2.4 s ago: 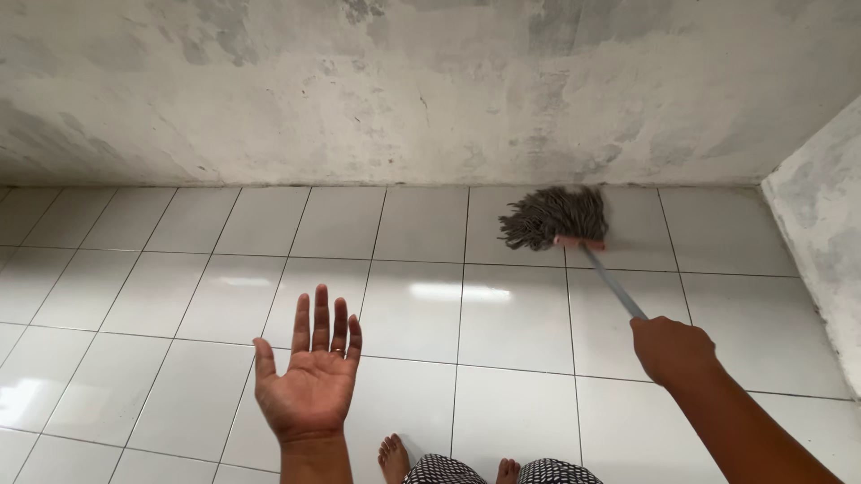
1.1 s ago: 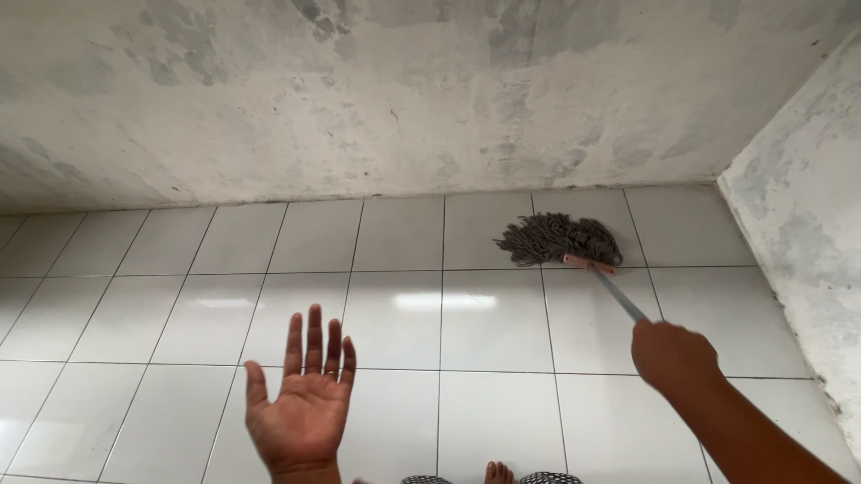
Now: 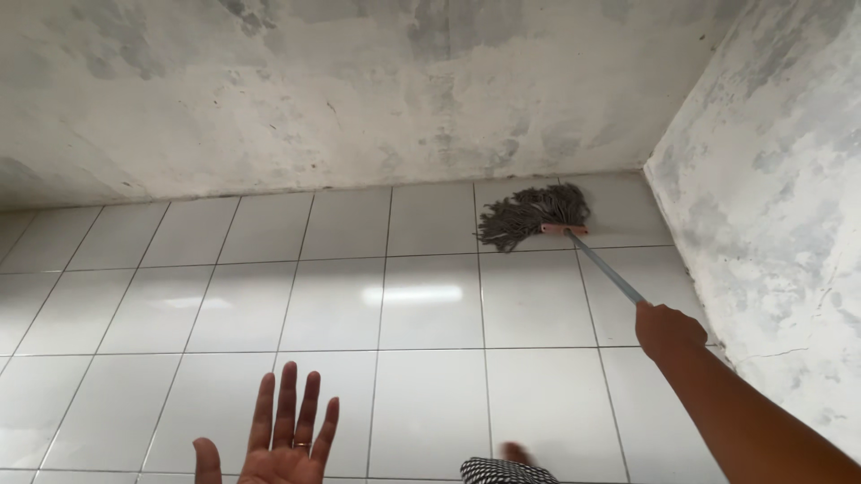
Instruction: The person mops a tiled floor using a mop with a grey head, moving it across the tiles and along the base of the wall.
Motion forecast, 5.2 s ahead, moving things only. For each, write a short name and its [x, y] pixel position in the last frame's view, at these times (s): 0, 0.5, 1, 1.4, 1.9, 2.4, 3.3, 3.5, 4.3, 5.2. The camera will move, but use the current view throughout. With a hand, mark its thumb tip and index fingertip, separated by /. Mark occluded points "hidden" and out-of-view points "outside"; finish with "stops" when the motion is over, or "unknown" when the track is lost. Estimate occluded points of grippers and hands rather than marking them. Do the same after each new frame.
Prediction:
grey string mop with pink clamp: [565, 229] [589, 226] [612, 249] [617, 211] [626, 232] [619, 246] [648, 377] [660, 394] [668, 403] [629, 392]
left hand: [196, 426]/[271, 378] [318, 363]/[368, 324] [348, 352]/[388, 315] [355, 337]/[397, 303] [351, 341]/[392, 302] [369, 377]/[410, 328] outside outside outside outside/[435, 483]
right hand: [644, 315]/[645, 318] [639, 306]/[642, 305] [698, 337]/[694, 334] [698, 302]/[696, 308] [696, 321]/[696, 326] [742, 361]/[733, 354] outside outside outside outside

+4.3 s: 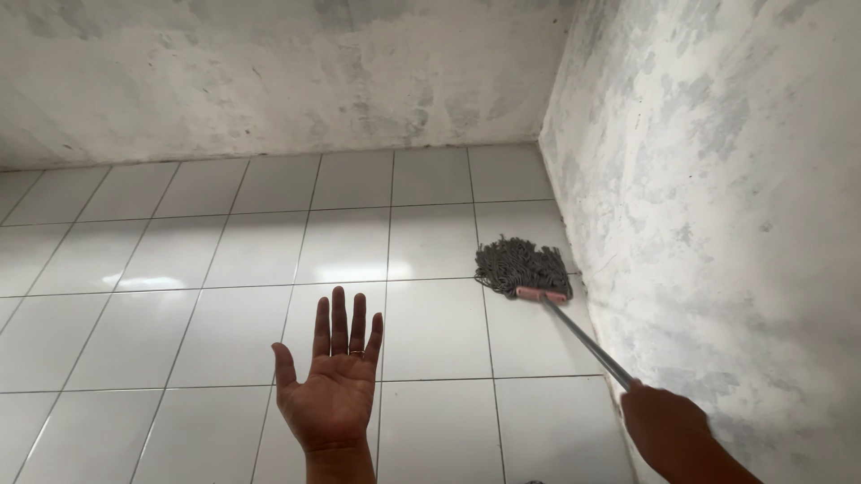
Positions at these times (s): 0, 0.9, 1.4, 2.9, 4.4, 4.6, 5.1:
grey string mop with pink clamp: [541, 294] [507, 282] [498, 270] [445, 257] [446, 249] [450, 269] [436, 259]
left hand: [273, 344]/[325, 303] [271, 341]/[316, 299] [239, 354]/[285, 310] [183, 384]/[232, 331] [233, 360]/[264, 328] [241, 356]/[270, 323] [249, 353]/[277, 321]
right hand: [633, 412]/[645, 412] [596, 384]/[606, 383] [557, 324]/[558, 321] [544, 345]/[544, 341] [551, 335]/[550, 326] [575, 340]/[573, 331] [556, 342]/[552, 332]

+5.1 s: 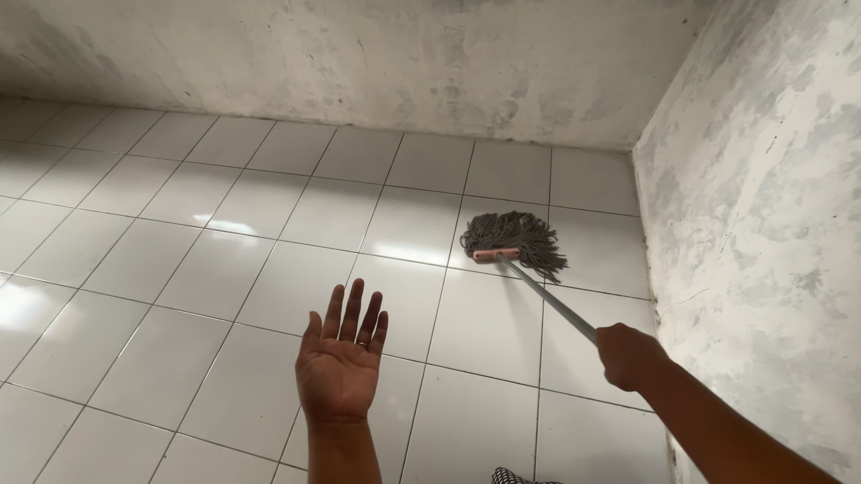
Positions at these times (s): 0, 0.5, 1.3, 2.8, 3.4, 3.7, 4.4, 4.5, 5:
grey string mop with pink clamp: [498, 254] [484, 287] [479, 281] [421, 213] [418, 215] [408, 209] [403, 215] [395, 210] [371, 200]
left hand: [313, 314]/[340, 288] [309, 316]/[338, 289] [309, 315]/[337, 287] [314, 266]/[332, 249] [309, 275]/[321, 258] [308, 276]/[320, 260] [256, 350]/[262, 328] [255, 350]/[261, 328] [243, 409]/[244, 357]
right hand: [613, 364]/[610, 352] [596, 387]/[597, 378] [583, 380]/[588, 381] [539, 246]/[535, 247] [569, 232]/[544, 224] [532, 228]/[530, 229] [523, 237]/[526, 236] [511, 231]/[514, 232] [484, 231]/[477, 228]

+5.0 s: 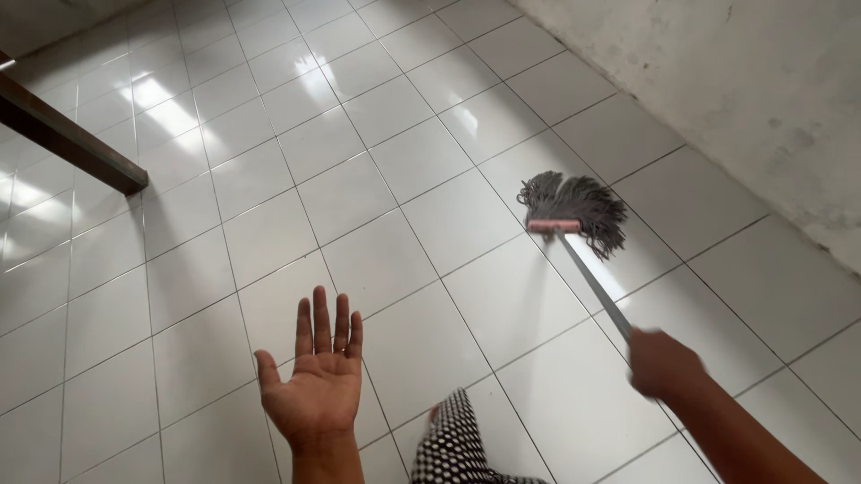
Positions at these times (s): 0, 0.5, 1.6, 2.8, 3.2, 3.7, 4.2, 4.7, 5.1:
grey string mop with pink clamp: [556, 226] [546, 232] [507, 190] [517, 185] [507, 185] [513, 191] [509, 214] [497, 179] [489, 184]
left hand: [256, 351]/[304, 302] [265, 292]/[311, 258] [283, 234]/[326, 212] [269, 232]/[310, 210] [270, 228]/[310, 205] [273, 226]/[314, 201] [294, 217]/[334, 193] [304, 212]/[344, 193] [302, 208]/[338, 189]
right hand: [643, 363]/[642, 350] [657, 332]/[660, 323] [581, 267]/[587, 252] [584, 273]/[594, 262] [592, 231]/[577, 245] [600, 256]/[594, 271] [688, 280]/[687, 290] [572, 261]/[580, 261] [594, 265]/[602, 260]

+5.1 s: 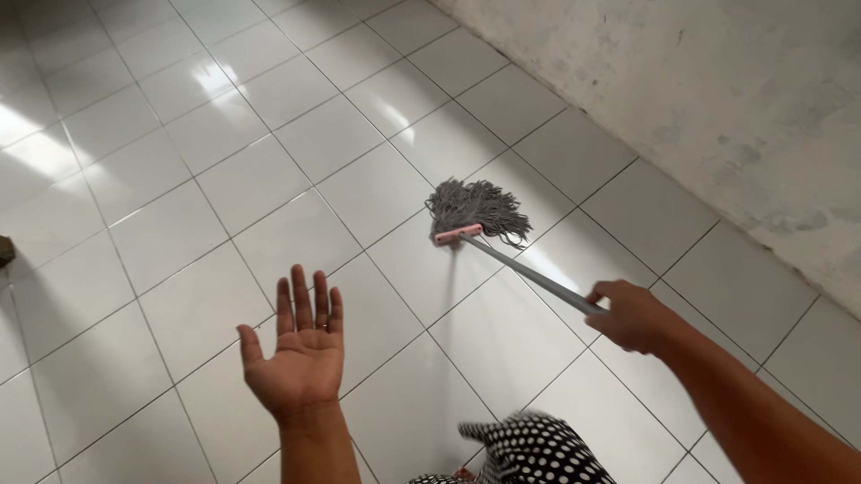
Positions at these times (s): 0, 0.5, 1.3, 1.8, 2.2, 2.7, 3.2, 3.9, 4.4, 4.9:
grey string mop with pink clamp: [459, 234] [446, 171] [417, 167] [409, 179] [378, 163] [395, 174] [346, 135] [338, 123] [325, 99] [305, 75]
left hand: [239, 324]/[283, 280] [237, 315]/[278, 279] [267, 281]/[292, 244] [259, 285]/[280, 245] [262, 279]/[281, 241] [252, 288]/[272, 251] [243, 263]/[271, 231] [172, 182]/[212, 158] [170, 161]/[210, 148] [163, 146]/[200, 135]
right hand: [589, 323]/[592, 311] [527, 251]/[525, 233] [526, 208]/[515, 196] [576, 208]/[552, 196] [500, 210]/[489, 202] [537, 207]/[520, 201] [455, 183]/[447, 177] [429, 161]/[421, 155] [405, 160]/[400, 153] [388, 131]/[383, 130]

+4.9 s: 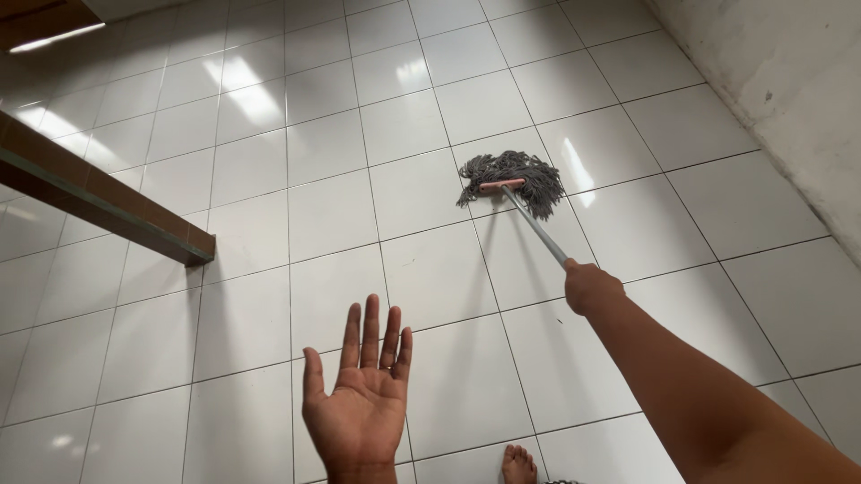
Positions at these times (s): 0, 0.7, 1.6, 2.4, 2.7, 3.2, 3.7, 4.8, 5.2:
grey string mop with pink clamp: [503, 184] [567, 255] [585, 224] [573, 199] [520, 229] [499, 173] [485, 186] [473, 125] [479, 85]
left hand: [309, 345]/[358, 308] [304, 259]/[354, 233] [317, 265]/[369, 246] [297, 278]/[346, 254] [307, 270]/[355, 245] [318, 273]/[364, 249] [304, 213]/[345, 193] [318, 137]/[354, 128] [327, 116]/[360, 111]
right hand: [581, 282]/[574, 273] [738, 418]/[745, 404] [660, 390]/[658, 349] [645, 343]/[641, 309] [641, 383]/[625, 339] [585, 280]/[572, 260] [608, 296]/[585, 263] [541, 192]/[544, 199] [532, 162]/[528, 151]

